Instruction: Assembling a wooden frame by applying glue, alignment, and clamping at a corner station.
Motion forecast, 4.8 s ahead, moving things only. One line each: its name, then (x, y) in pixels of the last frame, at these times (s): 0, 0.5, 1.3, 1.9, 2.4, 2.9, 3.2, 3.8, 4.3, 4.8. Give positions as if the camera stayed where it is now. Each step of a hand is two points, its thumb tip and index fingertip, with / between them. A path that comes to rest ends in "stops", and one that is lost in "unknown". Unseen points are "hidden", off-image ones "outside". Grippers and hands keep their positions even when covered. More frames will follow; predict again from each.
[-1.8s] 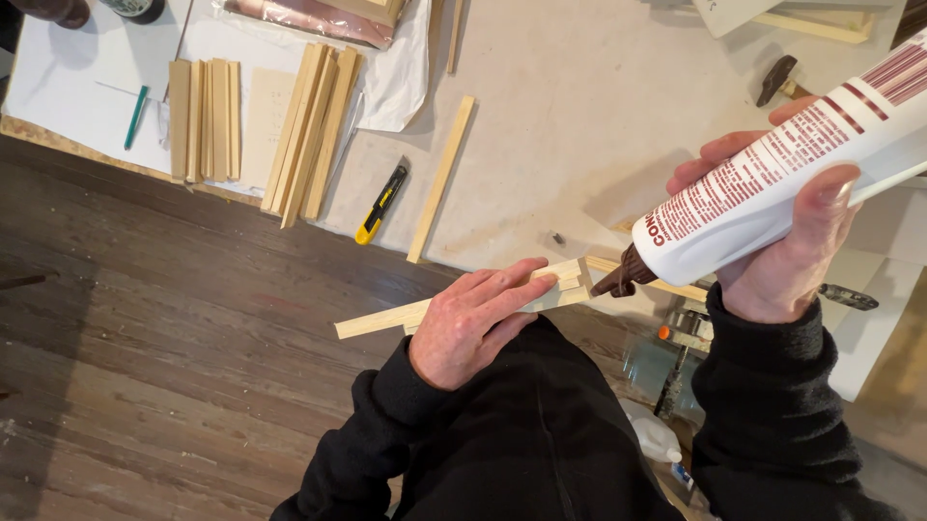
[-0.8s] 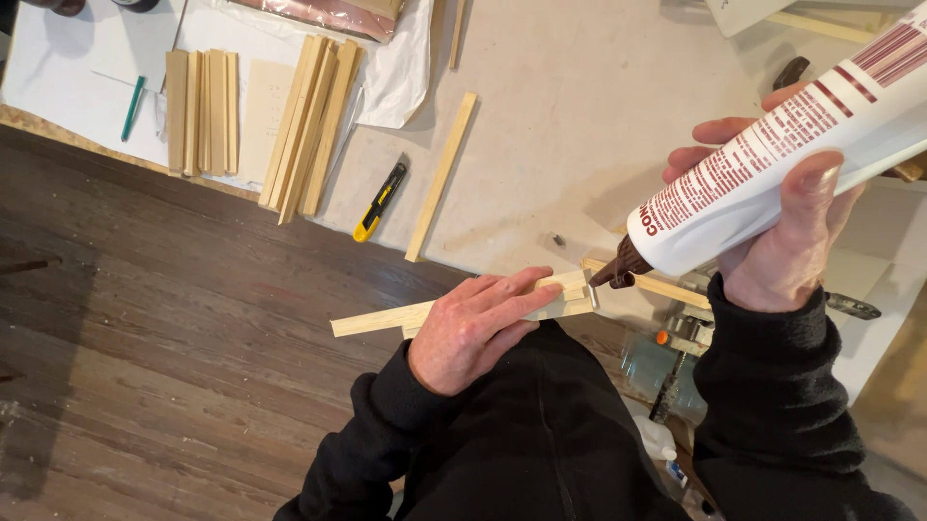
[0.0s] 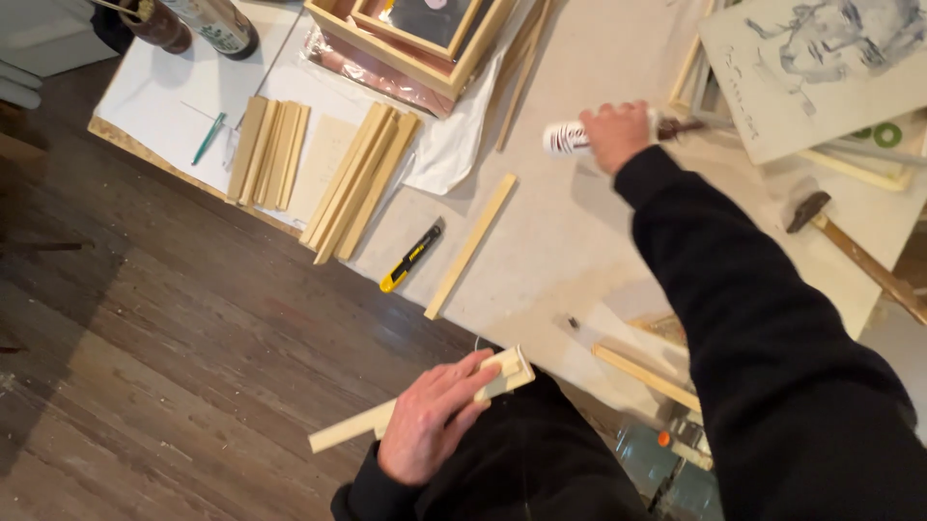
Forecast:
white glue bottle with brown nozzle: (608, 133) outside stops
long wooden frame strip: (417, 402) (436, 379) outside outside outside outside outside outside outside outside
short wooden frame strip: (461, 402) (473, 384) outside outside outside outside outside outside outside outside
left hand: (481, 407)/(491, 364) (490, 392)/(502, 346) outside outside outside outside outside outside outside outside
right hand: (596, 138)/(591, 124) (549, 157)/(543, 159) outside outside outside outside outside outside outside outside

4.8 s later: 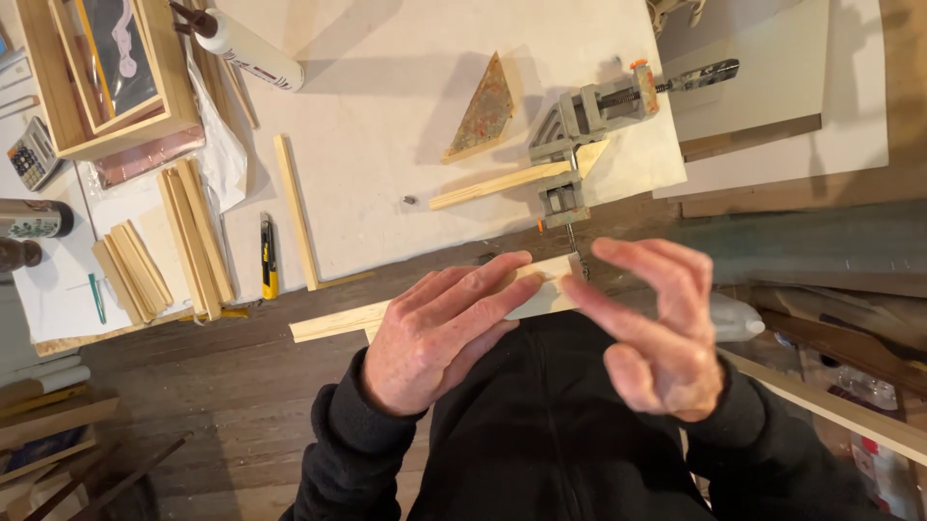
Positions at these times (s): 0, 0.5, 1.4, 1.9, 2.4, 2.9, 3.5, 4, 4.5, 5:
long wooden frame strip: (435, 304) (441, 303) (449, 304) (453, 303) (453, 304) (454, 306) (462, 304) (463, 321) (464, 322) (449, 308)
short wooden frame strip: (478, 316) (484, 315) (489, 318) (493, 321) (494, 320) (493, 322) (498, 320) (498, 325) (503, 320) (492, 303)
right hand: (612, 337)/(580, 282) (603, 374)/(569, 291) (640, 335)/(591, 257) (653, 363)/(594, 284) (651, 388)/(579, 300) (655, 376)/(582, 292) (699, 370)/(622, 291) (720, 237)/(690, 236) (699, 230)/(650, 229) (690, 241)/(677, 219)

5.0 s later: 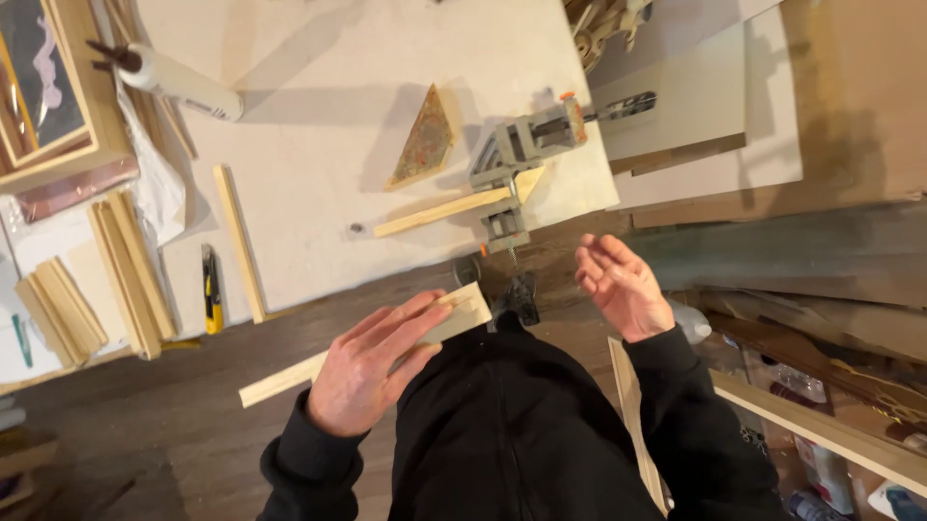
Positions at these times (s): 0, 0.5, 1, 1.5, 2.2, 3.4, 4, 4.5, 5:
long wooden frame strip: (362, 349) (390, 294) (396, 270) (397, 273) (380, 273) (379, 275) (385, 271) (398, 250) (469, 241)
short wooden frame strip: (406, 340) (401, 270) (400, 242) (401, 247) (396, 237) (423, 235) (436, 234) (430, 221) (464, 254)
left hand: (433, 352)/(441, 304) (463, 305)/(482, 258) (467, 286)/(490, 240) (464, 290)/(481, 239) (452, 289)/(466, 234) (446, 288)/(464, 236) (450, 290)/(469, 240) (468, 274)/(509, 241) (536, 336)/(557, 329)
right hand: (608, 263)/(596, 243) (683, 242)/(669, 285) (704, 255)/(696, 298) (683, 243)/(684, 290) (675, 257)/(676, 242) (668, 228)/(680, 233) (698, 212)/(685, 205) (671, 217)/(680, 171) (494, 264)/(472, 234)

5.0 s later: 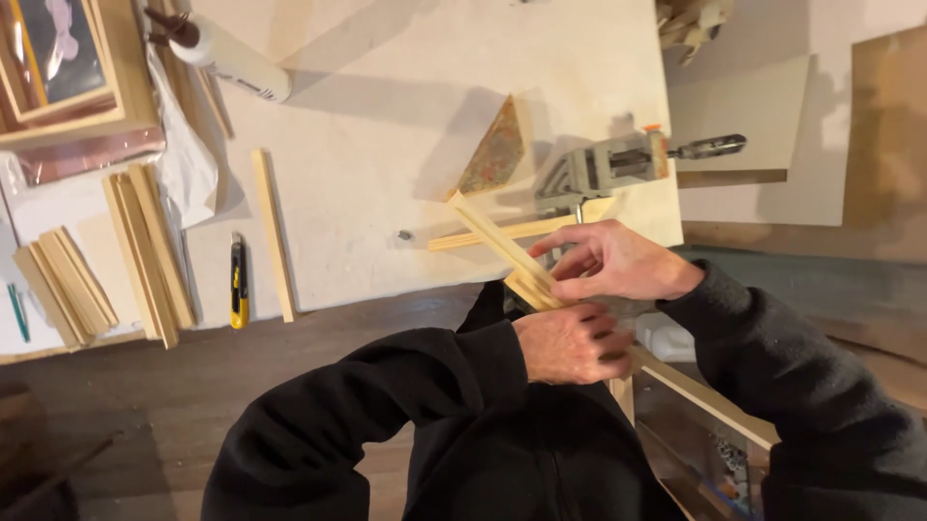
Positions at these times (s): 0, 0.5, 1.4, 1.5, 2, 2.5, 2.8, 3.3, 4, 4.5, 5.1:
long wooden frame strip: (524, 263) (599, 132) (588, 116) (591, 116) (590, 110) (557, 96) (553, 93) (567, 89) (587, 94) stops
short wooden frame strip: (547, 304) (512, 231) (549, 208) (549, 208) (549, 208) (549, 208) (549, 208) (549, 208) (539, 212) (549, 205) (554, 208)
mottled triangular plate: (494, 152) (494, 152) (494, 152) (549, 124) (534, 148) (563, 162) (555, 163) (549, 166) (564, 174) (554, 179) (545, 181)
left hand: (596, 363)/(619, 356) (534, 255)/(558, 226) (510, 230)/(516, 220) (487, 207)/(493, 189) (484, 191)/(482, 163) (508, 204)/(511, 169) (507, 200)/(506, 165) (505, 193)/(503, 163) (458, 257)/(484, 224) (464, 255)/(477, 224) (521, 257)/(544, 230)
right hand: (558, 294)/(529, 257) (603, 138)/(606, 116) (578, 119)/(586, 100) (578, 119)/(585, 99) (575, 120)/(585, 98) (543, 111)/(542, 87) (539, 105)/(534, 84) (559, 87)/(555, 75) (564, 214)/(541, 185) (557, 213)/(538, 187) (552, 216)/(540, 193)

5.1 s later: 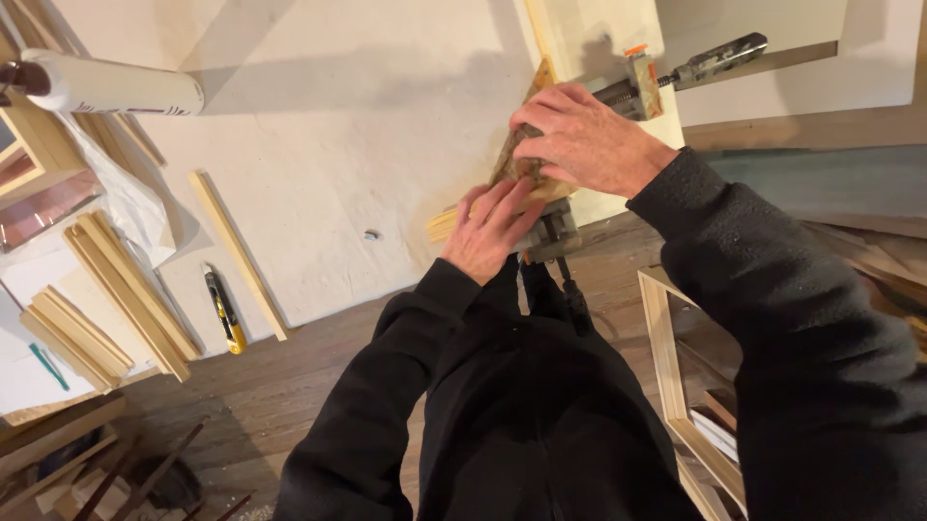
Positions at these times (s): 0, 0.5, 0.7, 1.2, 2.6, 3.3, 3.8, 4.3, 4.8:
short wooden frame strip: (501, 208) (508, 206) (505, 204) (491, 210) (498, 211) (490, 208) (490, 206) (478, 215) (493, 205)
gray corner clamp with screw handles: (562, 195) (574, 156) (576, 154) (572, 153) (571, 154) (574, 151) (569, 149) (584, 148) (598, 158)
left hand: (513, 231)/(537, 198) (523, 228)/(531, 208) (524, 230)/(531, 211) (530, 222)/(525, 210) (533, 220)/(527, 210) (534, 216)/(528, 207) (534, 217)/(528, 207) (537, 216)/(530, 208) (545, 222)/(539, 212)
right hand: (546, 179)/(529, 154) (551, 328)/(579, 294) (565, 318)/(580, 300) (556, 318)/(568, 296) (558, 317)/(566, 301) (562, 315)/(568, 301) (576, 304)/(550, 303) (542, 291)/(555, 311) (540, 307)/(555, 324)

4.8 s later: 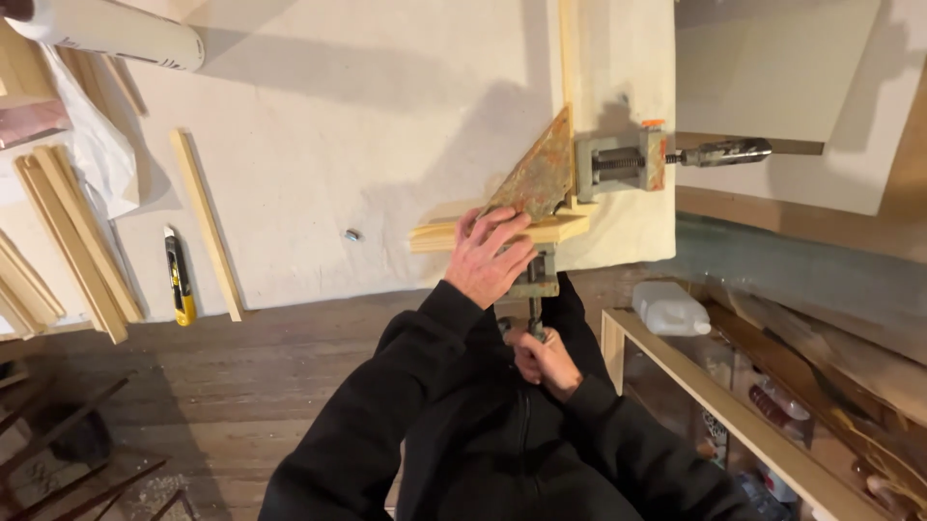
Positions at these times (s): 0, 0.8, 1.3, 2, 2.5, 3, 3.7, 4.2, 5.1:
long wooden frame strip: (568, 75) (568, 75) (550, 117) (551, 109) (542, 102) stops
short wooden frame strip: (500, 234) (495, 268) (490, 263) (491, 262) (488, 254) stops
mottled triangular plate: (540, 174) (536, 211) (535, 198) (540, 194) (529, 196) (526, 192) stops
gray corner clamp with screw handles: (578, 194) (573, 213) (573, 213) (573, 213) (573, 197) (574, 193) (567, 193) stops
left hand: (529, 252)/(525, 242) (543, 271)/(553, 236) (545, 274)/(556, 237) (548, 272)/(545, 249) (546, 259)/(550, 235) stops
right hand: (515, 335)/(529, 353) (590, 155)/(589, 150) (538, 91)/(535, 86) (539, 98)/(542, 88) (707, 178)/(704, 156) (717, 175)/(718, 150) (715, 171)/(707, 136) (703, 138)/(703, 142) (693, 169)/(692, 136)

